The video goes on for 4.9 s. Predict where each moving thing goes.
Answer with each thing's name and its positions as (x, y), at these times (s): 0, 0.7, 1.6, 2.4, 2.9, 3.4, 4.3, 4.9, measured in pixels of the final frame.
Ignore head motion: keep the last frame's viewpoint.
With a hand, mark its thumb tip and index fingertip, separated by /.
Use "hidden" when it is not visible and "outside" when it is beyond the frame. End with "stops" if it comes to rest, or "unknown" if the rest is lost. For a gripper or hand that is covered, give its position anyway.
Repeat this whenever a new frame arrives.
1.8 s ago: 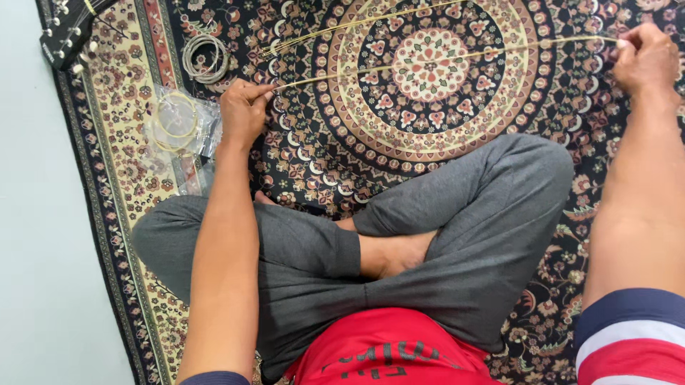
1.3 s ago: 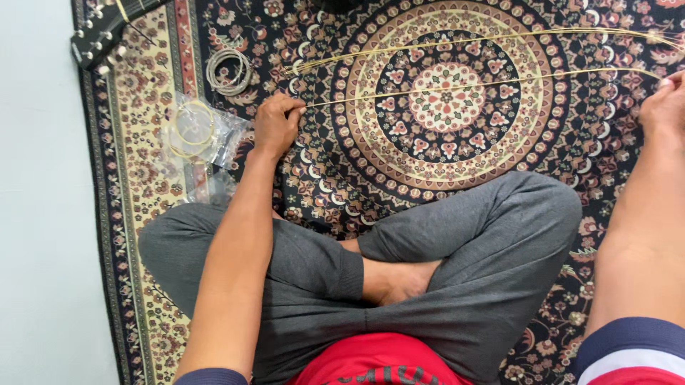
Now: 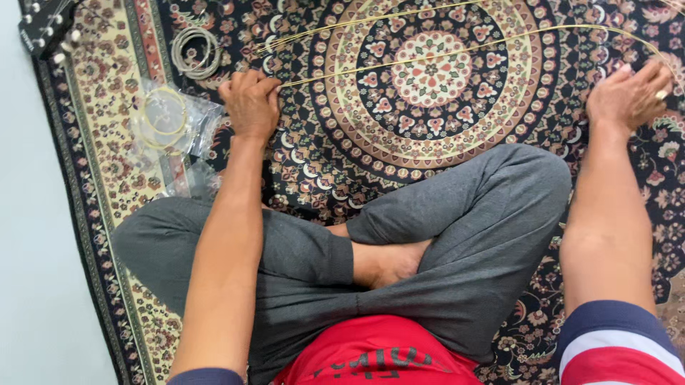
clear plastic string bag: (179, 119) (179, 119) (182, 118) (172, 118) (165, 126) (297, 133) (333, 131) (323, 156)
coiled gold guitar string: (165, 114) (165, 114) (169, 118) (169, 122) (158, 127) (283, 132) (322, 140) (314, 157)
left hand: (275, 88)/(280, 84) (159, 110)/(163, 89) (164, 126)/(125, 103) (157, 135)/(135, 125) (139, 136)/(134, 131) (271, 140)/(267, 130) (296, 134)/(295, 129) (287, 146)/(287, 138)
right hand: (629, 64)/(651, 64) (557, 99)/(563, 101) (379, 148)/(384, 147) (379, 153)/(381, 151) (376, 155)/(378, 153) (348, 133)/(343, 129) (386, 132)/(396, 117) (379, 168)/(386, 171)

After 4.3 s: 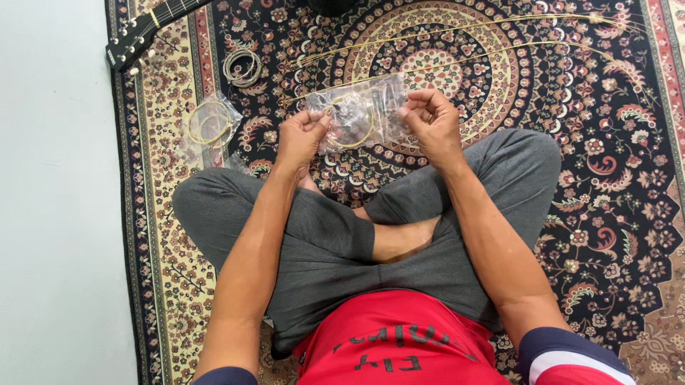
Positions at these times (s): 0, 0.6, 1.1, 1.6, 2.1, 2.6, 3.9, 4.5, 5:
clear plastic string bag: (359, 112) (354, 117) (383, 108) (410, 111) (408, 117) (409, 119) (196, 203) (201, 203) (210, 212)
coiled gold guitar string: (349, 121) (347, 122) (374, 116) (401, 116) (401, 120) (412, 121) (437, 110) (435, 114) (431, 117)
left hand: (328, 117)/(327, 114) (324, 117)/(324, 112) (344, 108)/(345, 107) (369, 108)/(371, 103) (374, 110)/(374, 106) (373, 109)/(375, 105) (205, 214)/(200, 214) (216, 210)/(204, 212) (223, 215)/(209, 216)
right hand: (402, 107)/(410, 96) (402, 109)/(407, 113) (447, 116)/(439, 110) (452, 136)/(460, 113) (446, 128)/(438, 110) (440, 129)/(431, 125) (468, 106)/(457, 113) (464, 109)/(453, 115) (461, 110)/(452, 115)

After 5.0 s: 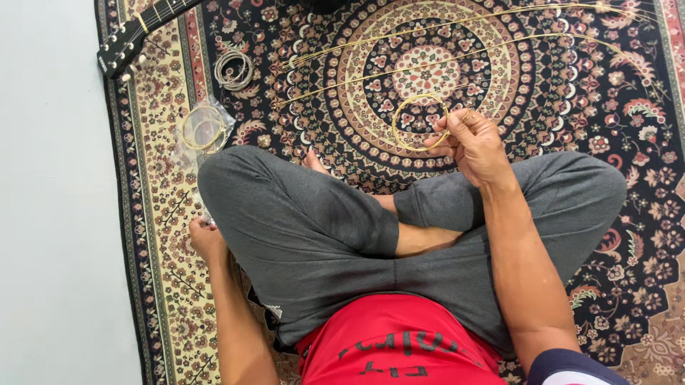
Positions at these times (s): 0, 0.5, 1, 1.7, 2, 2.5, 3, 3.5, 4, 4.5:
coiled gold guitar string: (421, 123) (407, 120) (406, 118) (406, 118) (403, 118) (404, 121) (404, 129) stops
left hand: (219, 220)/(206, 221) (261, 135)/(256, 130) (405, 90)/(411, 104) (398, 93)/(405, 104) (391, 90)/(399, 101) (394, 97)/(404, 106) (401, 102)/(409, 114) (400, 102)/(407, 115) stops
right hand: (451, 115)/(443, 120) (437, 105)/(429, 110) (431, 99)/(433, 93) (425, 105)/(414, 106) (421, 102)/(417, 98) (421, 99)/(418, 94) (415, 105)/(414, 103) (414, 107)/(412, 105) (411, 107)/(408, 108) (412, 110)/(408, 113)

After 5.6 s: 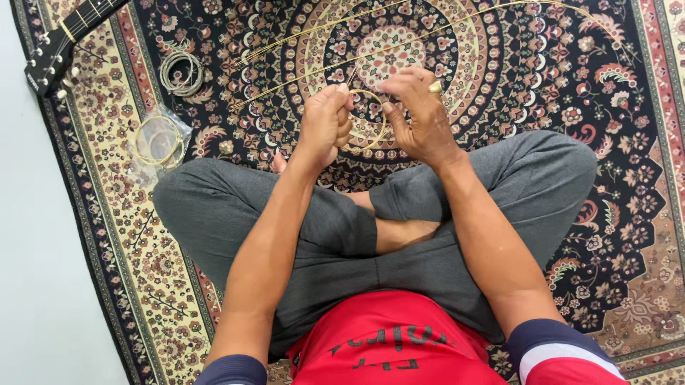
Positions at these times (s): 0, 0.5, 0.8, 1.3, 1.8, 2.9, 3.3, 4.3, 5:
left hand: (345, 86)/(347, 105) (336, 85)/(341, 102) (336, 87)/(344, 103) (344, 92)/(350, 106) (342, 89)/(344, 106) (345, 89)/(353, 107) (350, 92)/(356, 110) stops
right hand: (387, 100)/(381, 89) (415, 86)/(424, 72) (394, 94)/(387, 90) (377, 104)/(382, 90) (394, 97)/(394, 78) (378, 106)/(377, 96) (378, 103)/(373, 95) (375, 105)/(369, 98) (375, 103)/(377, 104)

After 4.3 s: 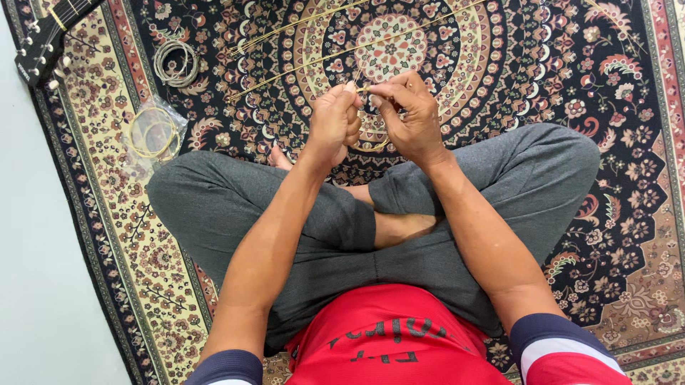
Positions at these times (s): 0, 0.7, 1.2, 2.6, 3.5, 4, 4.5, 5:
coiled gold guitar string: (367, 119) (368, 122) (368, 121) (346, 98) (353, 107) (360, 111) (370, 111) (366, 107)
left hand: (351, 85)/(355, 102) (354, 86)/(359, 105) (356, 86)/(362, 105) (317, 74)/(325, 87) (336, 82)/(344, 96) (342, 82)/(354, 100) (356, 84)/(367, 100) (345, 81)/(355, 90)
right hand: (376, 96)/(369, 89) (375, 94)/(378, 95) (377, 102)/(370, 104) (395, 90)/(388, 93) (381, 97)/(372, 93) (380, 109)/(367, 99) (376, 106)/(370, 95) (408, 79)/(400, 76)

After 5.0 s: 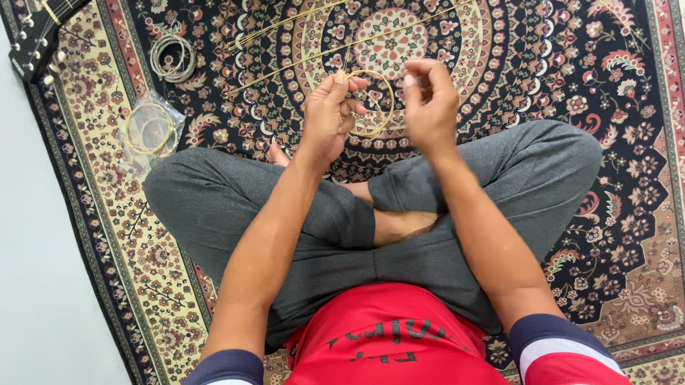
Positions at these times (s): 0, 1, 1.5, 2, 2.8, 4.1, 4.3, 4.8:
coiled gold guitar string: (365, 104) (349, 81) (363, 77) (370, 81) (374, 79) (346, 53) (341, 51) (326, 61)
left hand: (344, 76)/(354, 86) (318, 68)/(327, 78) (329, 71)/(339, 78) (340, 74)/(346, 83) (343, 74)/(351, 85) (324, 70)/(333, 74) stops
right hand: (408, 75)/(400, 71) (414, 71)/(413, 76) (402, 78)/(397, 84) (381, 93)/(381, 94) (379, 102)/(383, 70) (353, 127)/(352, 119) (353, 119)/(353, 117) (361, 108)/(355, 109)

